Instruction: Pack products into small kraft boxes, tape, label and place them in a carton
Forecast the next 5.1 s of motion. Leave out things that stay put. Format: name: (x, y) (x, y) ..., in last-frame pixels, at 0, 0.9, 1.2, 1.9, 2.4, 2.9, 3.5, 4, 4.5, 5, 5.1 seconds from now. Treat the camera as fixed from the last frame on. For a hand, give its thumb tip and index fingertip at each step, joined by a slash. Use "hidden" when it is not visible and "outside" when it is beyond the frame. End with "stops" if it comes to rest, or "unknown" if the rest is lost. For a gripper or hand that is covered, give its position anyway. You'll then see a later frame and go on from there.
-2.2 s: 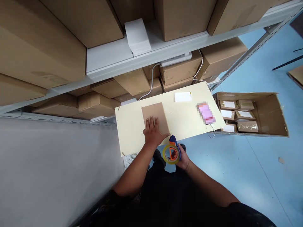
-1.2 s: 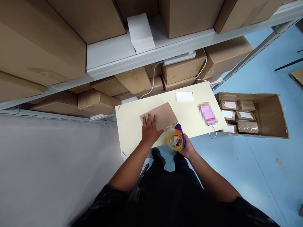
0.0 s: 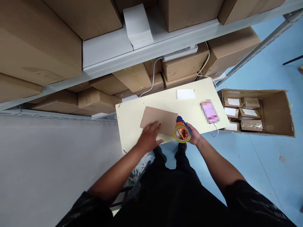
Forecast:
small kraft box: (159, 120) (161, 119) (161, 116) (160, 116) (160, 115) (160, 117) (159, 120) (159, 122) (160, 125) stops
orange and blue tape dispenser: (182, 131) (180, 124) (181, 132) (174, 144) (190, 134) (194, 120) stops
left hand: (162, 140)/(162, 123) (161, 140)/(161, 124) (164, 134)/(160, 118) unknown
right hand: (185, 123)/(178, 127) (182, 117)/(177, 121) (185, 126)/(178, 129) (169, 134)/(170, 138) (192, 136)/(193, 140) (187, 132)/(187, 128) unknown

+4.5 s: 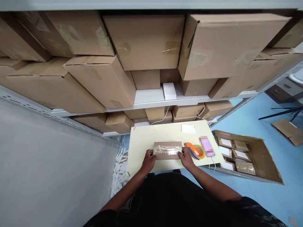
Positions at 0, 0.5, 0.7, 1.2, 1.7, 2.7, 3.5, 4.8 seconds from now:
white adhesive label: (188, 129) (188, 129) (188, 129) (188, 129) (188, 129) (199, 130) (197, 130) (191, 128)
left hand: (155, 154)/(154, 153) (165, 138)/(166, 138) (178, 134)/(179, 133) (187, 131)/(187, 129) (186, 128)/(186, 129) (195, 129)/(195, 126) (193, 129)/(193, 126) (190, 123)/(189, 128)
right hand: (179, 151)/(181, 151) (186, 150)/(186, 153) (191, 149)/(191, 153) (206, 151)/(204, 154) (205, 152)/(204, 154) unknown

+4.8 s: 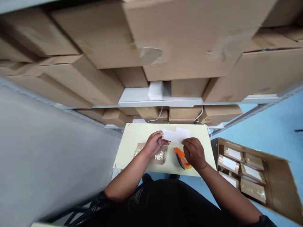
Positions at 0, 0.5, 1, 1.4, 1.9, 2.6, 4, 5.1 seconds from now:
white adhesive label: (172, 136) (122, 155) (70, 202) (55, 222) (69, 212) (82, 200) (90, 166) (141, 164)
left hand: (164, 132)/(166, 136) (93, 181)/(102, 180) outside outside outside outside (57, 203)/(60, 203) (111, 164)/(113, 165)
right hand: (185, 146)/(180, 144) (110, 184)/(115, 179) outside outside outside outside/(39, 224) (57, 179)/(67, 177) (131, 168)/(130, 167)

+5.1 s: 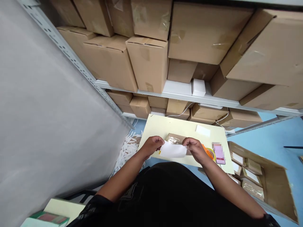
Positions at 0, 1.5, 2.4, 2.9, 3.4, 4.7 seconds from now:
small kraft box: (177, 141) (175, 143) (238, 152) (244, 156) stops
white adhesive label: (173, 150) (171, 143) (235, 151) (245, 155) stops
left hand: (164, 142)/(163, 144) (172, 140)/(171, 139) unknown
right hand: (186, 146)/(184, 146) (191, 142)/(191, 137) (293, 166)/(291, 164) (296, 166)/(292, 166) (259, 163)/(253, 162) (145, 159)/(146, 158)

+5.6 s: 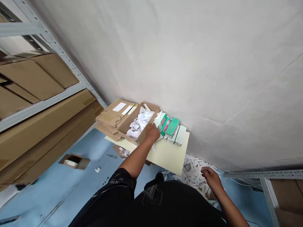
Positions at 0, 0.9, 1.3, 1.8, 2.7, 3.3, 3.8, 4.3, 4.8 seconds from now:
green product box: (160, 120) (184, 138) (201, 150) (272, 219) outside outside outside outside outside
right hand: (202, 169)/(201, 170) (196, 165)/(195, 168) (217, 169)/(211, 167) outside/(290, 223) outside outside outside outside outside

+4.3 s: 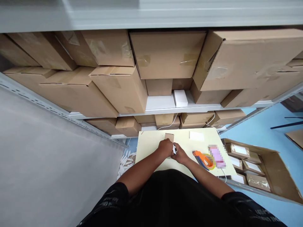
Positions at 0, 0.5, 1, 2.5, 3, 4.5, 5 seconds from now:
white cylindrical bottle: (174, 149) (163, 147) (152, 152) (184, 160) (188, 157) (185, 163) (181, 163)
left hand: (178, 155)/(174, 149) (158, 150)/(156, 143) (135, 149)/(136, 143) (179, 166)/(181, 158) (186, 166)/(182, 155) (182, 178)/(184, 162) (181, 172)/(180, 158)
right hand: (172, 156)/(171, 144) (167, 156)/(168, 145) (177, 152)/(175, 148) (190, 156)/(184, 147) (192, 152)/(189, 145) (193, 155)/(186, 147) (196, 148)/(192, 149)

